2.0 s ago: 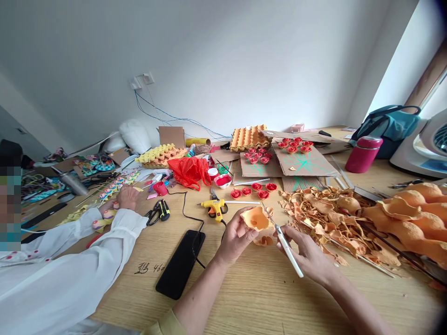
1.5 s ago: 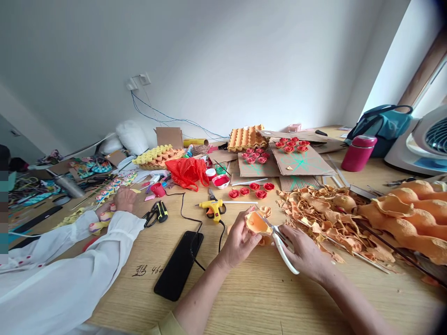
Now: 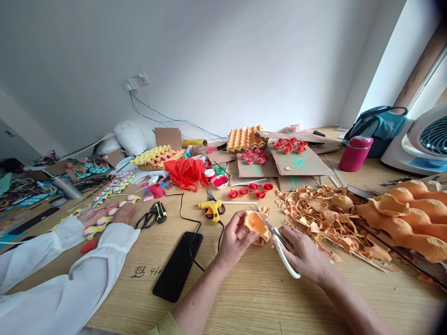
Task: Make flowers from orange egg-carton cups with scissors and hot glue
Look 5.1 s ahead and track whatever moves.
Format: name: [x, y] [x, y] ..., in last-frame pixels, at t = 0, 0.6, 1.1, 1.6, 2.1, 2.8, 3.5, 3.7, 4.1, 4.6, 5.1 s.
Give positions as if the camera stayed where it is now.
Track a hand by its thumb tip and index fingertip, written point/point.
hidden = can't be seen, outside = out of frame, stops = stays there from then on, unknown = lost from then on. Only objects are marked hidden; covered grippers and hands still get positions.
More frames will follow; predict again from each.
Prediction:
left hand: [258, 232]/[252, 215] [264, 240]/[257, 222] [257, 231]/[254, 215] [262, 238]/[255, 221] [261, 236]/[255, 219] [261, 236]/[255, 222] [254, 228]/[253, 217] [250, 226]/[253, 217] [249, 225]/[250, 216] [256, 231]/[255, 218] [250, 227]/[250, 217]
right hand: [272, 242]/[285, 250] [272, 242]/[282, 247] [272, 242]/[283, 249] [272, 241]/[281, 247] [272, 240]/[281, 249] [272, 242]/[280, 248] [271, 242]/[278, 249] [270, 243]/[279, 251] [269, 244]/[273, 248] [271, 245]/[277, 247] [271, 245]/[284, 251]

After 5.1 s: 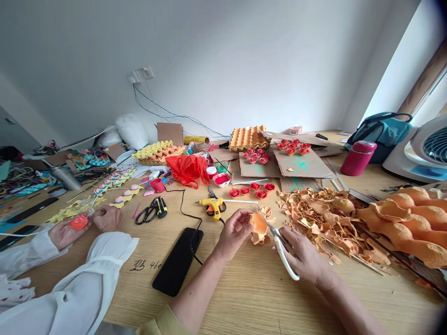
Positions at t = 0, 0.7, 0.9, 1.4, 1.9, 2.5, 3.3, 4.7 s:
left hand: [253, 225]/[253, 216] [256, 225]/[257, 222] [252, 222]/[255, 220] [256, 239]/[255, 212] [264, 239]/[258, 217] [260, 233]/[254, 217] [265, 239]/[261, 218] [256, 228]/[257, 216]

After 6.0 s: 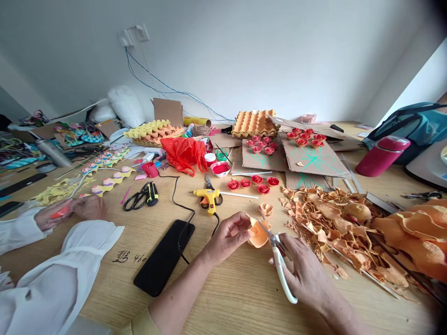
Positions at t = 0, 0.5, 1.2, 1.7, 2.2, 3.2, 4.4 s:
left hand: [253, 233]/[250, 230] [246, 227]/[251, 225] [256, 244]/[254, 226] [256, 241]/[256, 218] [254, 237]/[255, 221] [248, 231]/[255, 223] [252, 228]/[260, 221]
right hand: [270, 256]/[282, 262] [271, 254]/[286, 267] [270, 252]/[282, 263] [270, 252]/[285, 265] [269, 253]/[274, 264] [285, 251]/[268, 269] [269, 254]/[282, 265]

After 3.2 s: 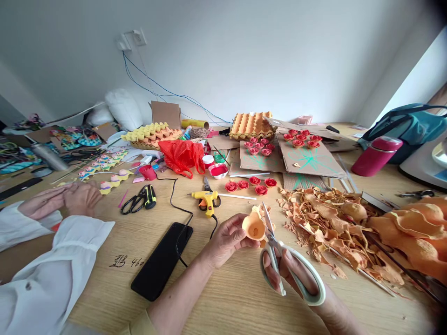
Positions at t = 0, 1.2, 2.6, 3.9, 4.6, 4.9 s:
white-handled scissors: [277, 252] [275, 255] [275, 253] [276, 254] [278, 249] [294, 241]
orange egg-carton cup: [254, 226] [253, 231] [254, 228] [256, 234] [254, 228] [241, 216]
left hand: [246, 233]/[252, 225] [249, 230]/[258, 223] [252, 242]/[250, 220] [255, 244]/[257, 225] [250, 234]/[255, 218] [236, 217]/[242, 209]
right hand: [282, 252]/[266, 270] [267, 256]/[280, 266] [268, 255]/[285, 266] [270, 256]/[279, 257] [271, 250]/[289, 262] [282, 240]/[293, 257]

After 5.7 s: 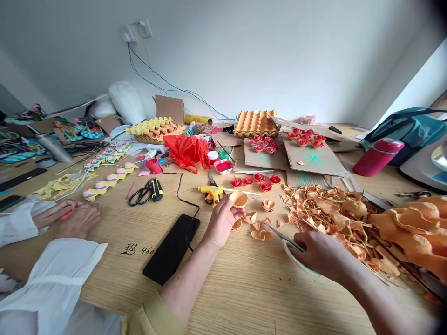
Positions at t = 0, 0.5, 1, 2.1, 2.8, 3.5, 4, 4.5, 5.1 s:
white-handled scissors: [291, 246] [334, 261] [321, 224] [294, 217] [303, 221] [302, 220] [305, 216] [291, 227] [299, 225]
orange egg-carton cup: [239, 200] [241, 201] [255, 211] [272, 235] [271, 235] [273, 233] [272, 231] [262, 220] [274, 229]
left hand: [232, 199]/[237, 198] [235, 201]/[239, 200] [253, 216]/[255, 200] [283, 254]/[275, 226] [267, 227]/[273, 235] [282, 244]/[273, 233] [278, 236]/[275, 228] [257, 214]/[267, 222] [278, 234]/[275, 229]
right hand: [287, 246]/[303, 258] [328, 261]/[344, 274] [306, 228]/[307, 234] [279, 233]/[281, 223] [283, 237]/[285, 222] [282, 234]/[285, 222] [286, 230]/[286, 222] [282, 235]/[281, 233] [282, 236]/[286, 230]

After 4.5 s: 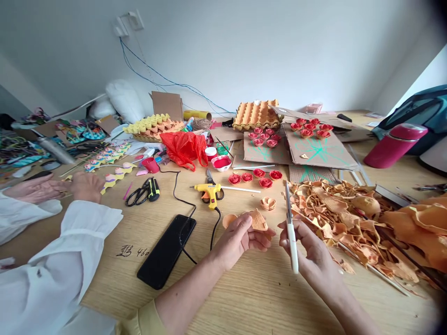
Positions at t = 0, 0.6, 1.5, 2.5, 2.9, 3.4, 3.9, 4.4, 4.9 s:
white-handled scissors: [291, 229] [299, 227] [277, 242] [279, 247] stops
orange egg-carton cup: [258, 221] [271, 231] [255, 216] stops
left hand: [252, 216]/[264, 223] [275, 238]/[273, 231] [254, 217]/[255, 217] [259, 227]/[256, 217] [256, 227]/[257, 210] [256, 224]/[258, 212] [257, 225]/[259, 210] [255, 224]/[256, 207] [260, 227]/[256, 207]
right hand: [280, 238]/[280, 235] [280, 239]/[285, 232] [275, 252]/[282, 251] [279, 256]/[291, 260] [278, 255]/[293, 263] [276, 253]/[284, 253] [277, 255]/[290, 261] stops

